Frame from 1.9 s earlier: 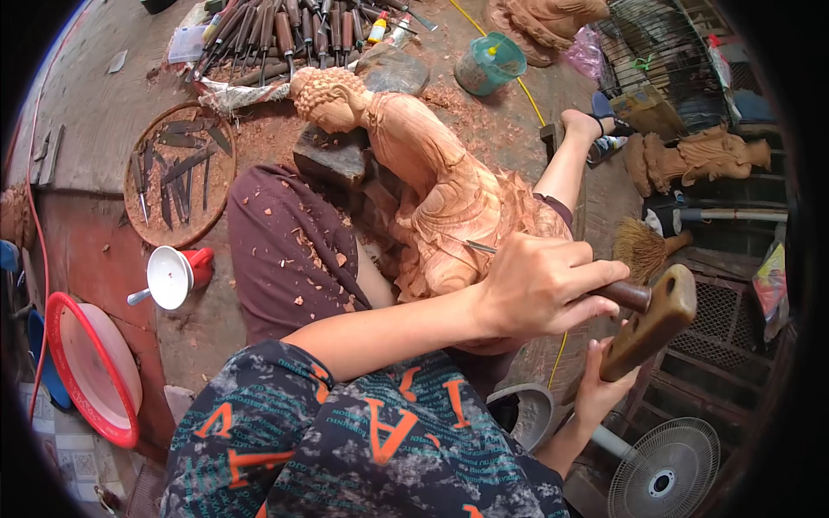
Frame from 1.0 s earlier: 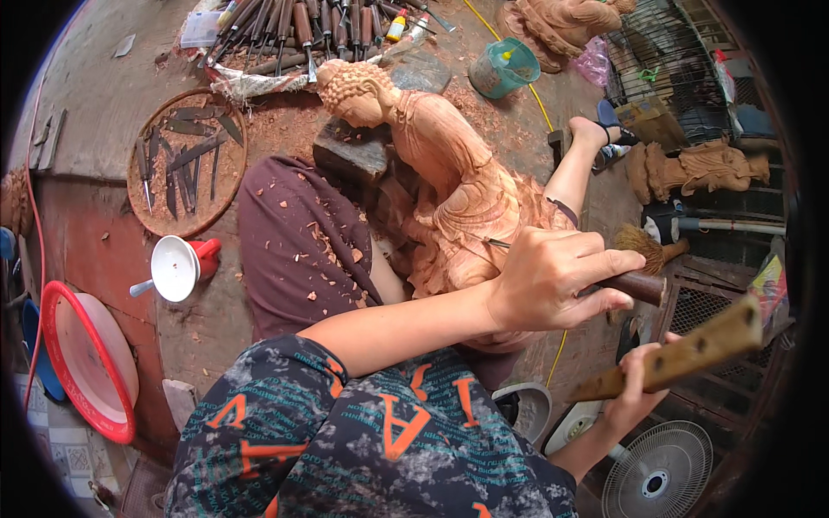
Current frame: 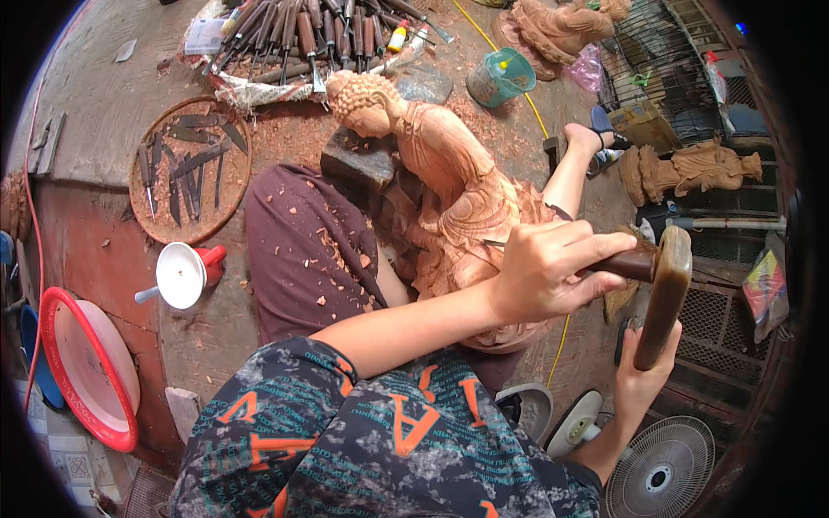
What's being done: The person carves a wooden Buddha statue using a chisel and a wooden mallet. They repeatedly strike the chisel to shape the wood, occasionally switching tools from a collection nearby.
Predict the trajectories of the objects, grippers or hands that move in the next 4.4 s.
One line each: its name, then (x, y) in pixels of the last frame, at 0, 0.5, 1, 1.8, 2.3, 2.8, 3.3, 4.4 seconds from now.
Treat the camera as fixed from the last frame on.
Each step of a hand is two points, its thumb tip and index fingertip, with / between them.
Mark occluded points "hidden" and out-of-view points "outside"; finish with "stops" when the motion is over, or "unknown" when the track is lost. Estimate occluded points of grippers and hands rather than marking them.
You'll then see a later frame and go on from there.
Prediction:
wood-handled chisel: (583, 259) (576, 248) (578, 268) (557, 312) (544, 332) (543, 324) stops
flat wooden mallet with holes: (661, 311) (698, 351) (683, 330) (594, 356) (591, 378) (585, 386) (589, 389) (575, 363)
left hand: (616, 288)/(628, 242) (596, 271)/(611, 224) (597, 292)/(607, 237) (585, 342)/(602, 312) (562, 368)/(585, 341) (559, 355)/(577, 332) (562, 355)/(579, 329) (559, 359)/(571, 330)
right hand: (634, 332)/(652, 315) (667, 335)/(690, 308) (630, 343)/(657, 318) (553, 353)/(567, 352) (549, 367)/(577, 354) (552, 365)/(568, 361) (564, 367)/(577, 362) (551, 360)/(574, 353)

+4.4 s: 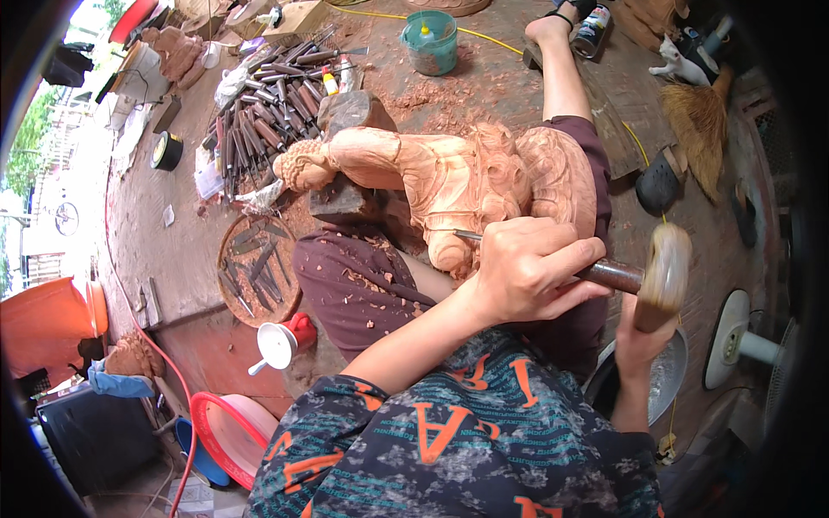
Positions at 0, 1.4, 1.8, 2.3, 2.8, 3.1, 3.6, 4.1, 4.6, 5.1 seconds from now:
wood-handled chisel: (563, 262) (564, 261) (569, 263) (547, 249) (551, 249) (554, 258) (536, 247) (507, 236) (402, 211) (360, 227)
flat wooden mallet with holes: (661, 285) (696, 303) (701, 286) (709, 292) (721, 300) (722, 280) (733, 299) (644, 264) (573, 261) (465, 115)
left hand: (602, 297)/(597, 256) (606, 291)/(597, 250) (617, 301)/(610, 259) (601, 285)/(585, 242) (601, 284)/(585, 239) (607, 297)/(590, 247) (592, 283)/(565, 235) (543, 250)/(528, 207) (373, 238)/(411, 187) (287, 219)/(286, 177)
right hand: (631, 292)/(655, 272) (650, 293)/(676, 275) (643, 290)/(673, 264) (653, 283)/(680, 262) (665, 287)/(690, 264) (666, 283)/(693, 256) (675, 292)/(702, 262) (650, 287)/(672, 249) (606, 289)/(616, 248) (614, 187)/(583, 109)

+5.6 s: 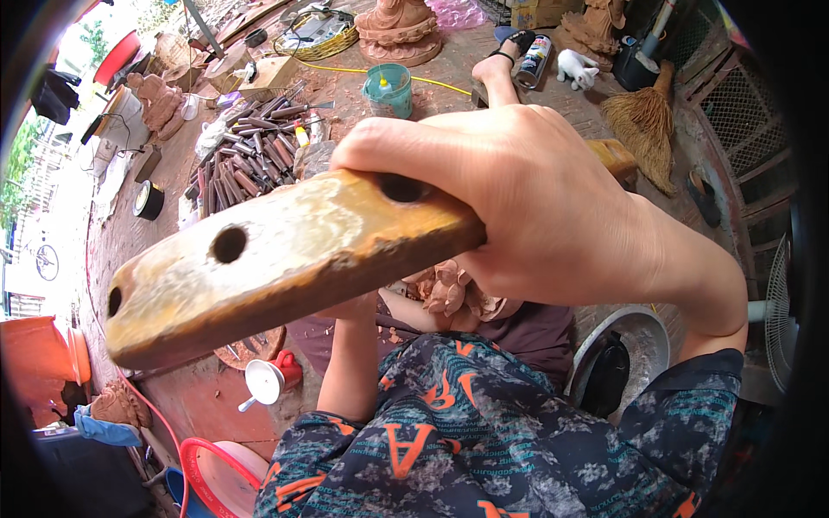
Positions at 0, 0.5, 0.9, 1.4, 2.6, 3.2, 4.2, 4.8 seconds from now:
wood-handled chisel: (359, 244) (375, 248) (385, 248) hidden (291, 234) (321, 180) (373, 141) (367, 137)
flat wooden mallet with holes: (363, 231) (392, 187) (344, 176) (374, 176) (537, 226) (544, 221) (558, 222) (560, 218)
wooden Buddha statue on lotus base: (438, 278) (438, 278) (438, 278) (438, 278) (415, 223) stops
left hand: (263, 257)/(293, 225) (302, 224)/(312, 193) (309, 224)/(333, 266) (321, 223)/(352, 228) (238, 246)/(263, 195) (284, 174)/(272, 154) (330, 86)/(354, 84) (341, 80)/(353, 86)
right hand: (444, 221)/(366, 163) (429, 164)/(338, 127) (439, 179)/(349, 129) (461, 166)/(377, 115) (513, 274)/(511, 231) (522, 273)/(512, 234) (536, 271)/(526, 235) (538, 272)/(528, 236)

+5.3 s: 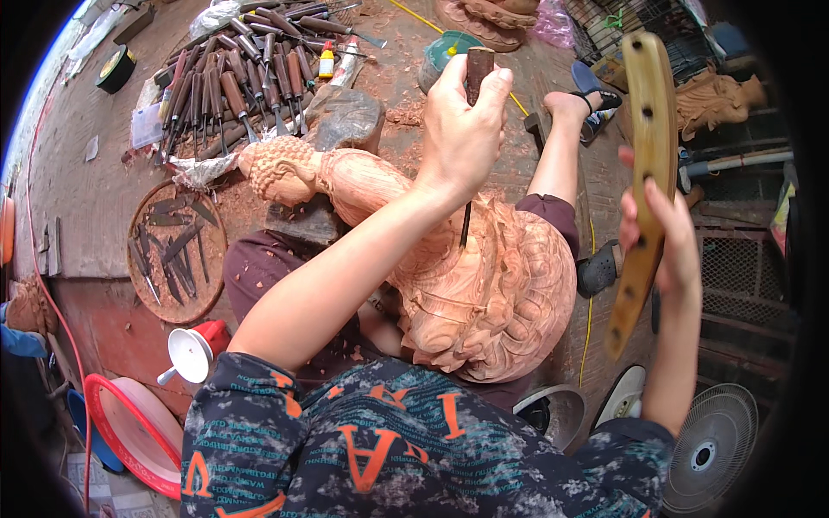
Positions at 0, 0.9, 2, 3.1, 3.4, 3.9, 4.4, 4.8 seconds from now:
wood-handled chisel: (474, 142) (486, 153) (504, 166) (506, 178) (514, 180) (508, 178) (516, 165) (515, 164)
flat wooden mallet with holes: (650, 188) (610, 107) (630, 133) (639, 145) (661, 166) (664, 174) (664, 163) (659, 157)
left hand: (505, 70)/(498, 84) (525, 80)/(513, 95) (559, 100)/(547, 117) (565, 113)/(552, 129) (583, 125)/(565, 140) (579, 101)/(558, 121) (568, 115)/(548, 128) (563, 120)/(548, 134)
right hand: (648, 180)/(625, 156) (621, 151)/(601, 100) (635, 186)/(628, 138) (638, 198)/(633, 150) (640, 203)/(641, 157) (636, 207)/(642, 156) (637, 179)/(640, 136) (639, 201)/(640, 147)

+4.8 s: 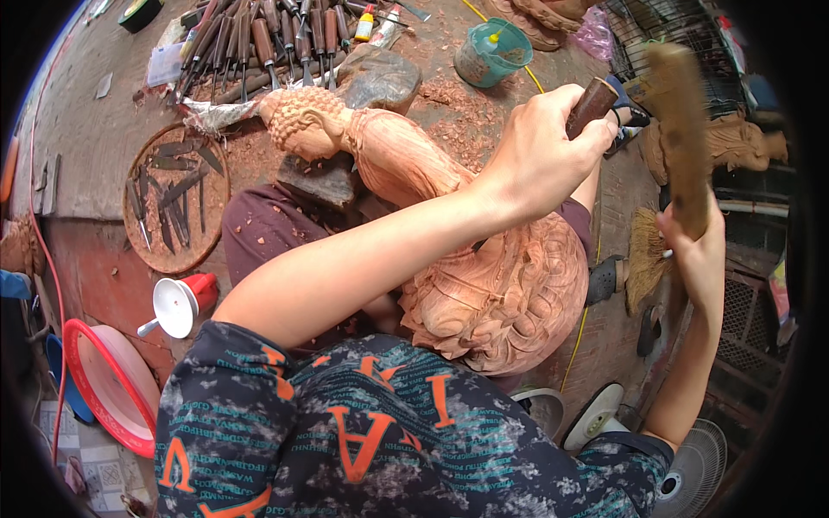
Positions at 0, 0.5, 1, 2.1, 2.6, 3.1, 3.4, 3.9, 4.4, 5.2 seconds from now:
wood-handled chisel: (554, 155) (558, 160) (574, 151) (581, 201) (601, 264) (597, 246) (586, 221) (567, 180) (561, 186) (555, 191)
flat wooden mallet with holes: (686, 181) (705, 191) (700, 205) (585, 227) (579, 223) (608, 206) (616, 224) (658, 240) (700, 184) (718, 189)
wooden Buddha statue on lotus base: (459, 253) (459, 253) (459, 253) (469, 251) (469, 252) (453, 226) (448, 224) (437, 219) stops
left hand: (610, 123)/(591, 133) (620, 138)/(600, 147) (618, 153)/(597, 168) (601, 216)/(598, 165) (599, 281)/(609, 219) (631, 266)/(658, 213) (632, 234)/(648, 174) (618, 172)/(602, 99) (609, 175)/(591, 106) (596, 193)/(585, 131)
right hand: (661, 220)/(669, 168) (672, 221)/(683, 172) (663, 229)/(678, 192) (552, 271)/(575, 215) (551, 275)/(574, 216) (580, 268)/(590, 234) (590, 269)/(596, 248) (649, 238)/(644, 205) (682, 239)/(696, 187) (684, 249)/(711, 186)

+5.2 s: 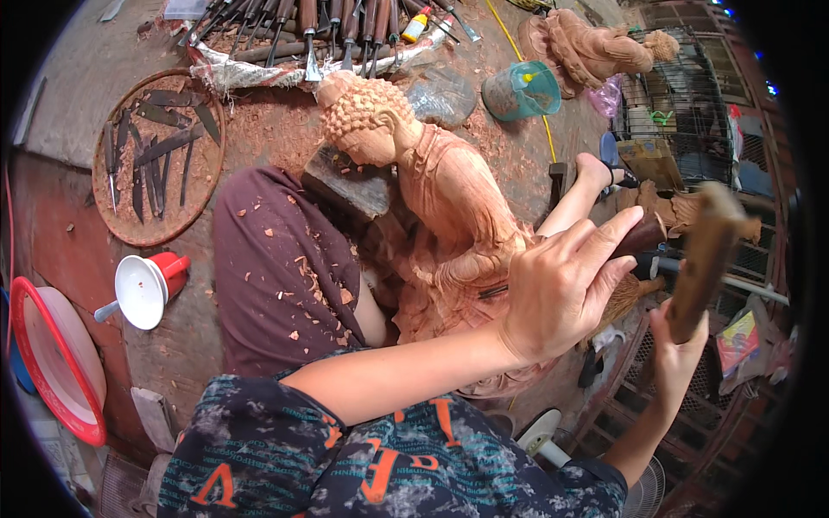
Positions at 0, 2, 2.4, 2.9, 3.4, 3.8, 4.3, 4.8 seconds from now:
wood-handled chisel: (586, 255) (529, 141) (520, 145) (526, 154) (534, 160) (530, 161) (543, 175) (548, 183)
flat wooden mallet with holes: (697, 272) (595, 316) (593, 312) (666, 175) (648, 155) (657, 179) (661, 196) (662, 192)
wooden Buddha statue on lotus base: (466, 253) (476, 272) stops
left hand: (618, 265)/(623, 214) (565, 72)/(559, 80) (559, 82)/(552, 86) (569, 95)/(555, 106) (572, 104)/(559, 116) (576, 108)/(562, 120) (590, 125)/(575, 142) (601, 142)/(583, 153)
right hand: (659, 311)/(691, 268) (555, 344)/(569, 331) (557, 342)/(570, 325) (639, 179)/(638, 141) (647, 178)/(647, 126) (640, 184)/(634, 134) (636, 195)/(634, 160) (641, 215)/(641, 176)

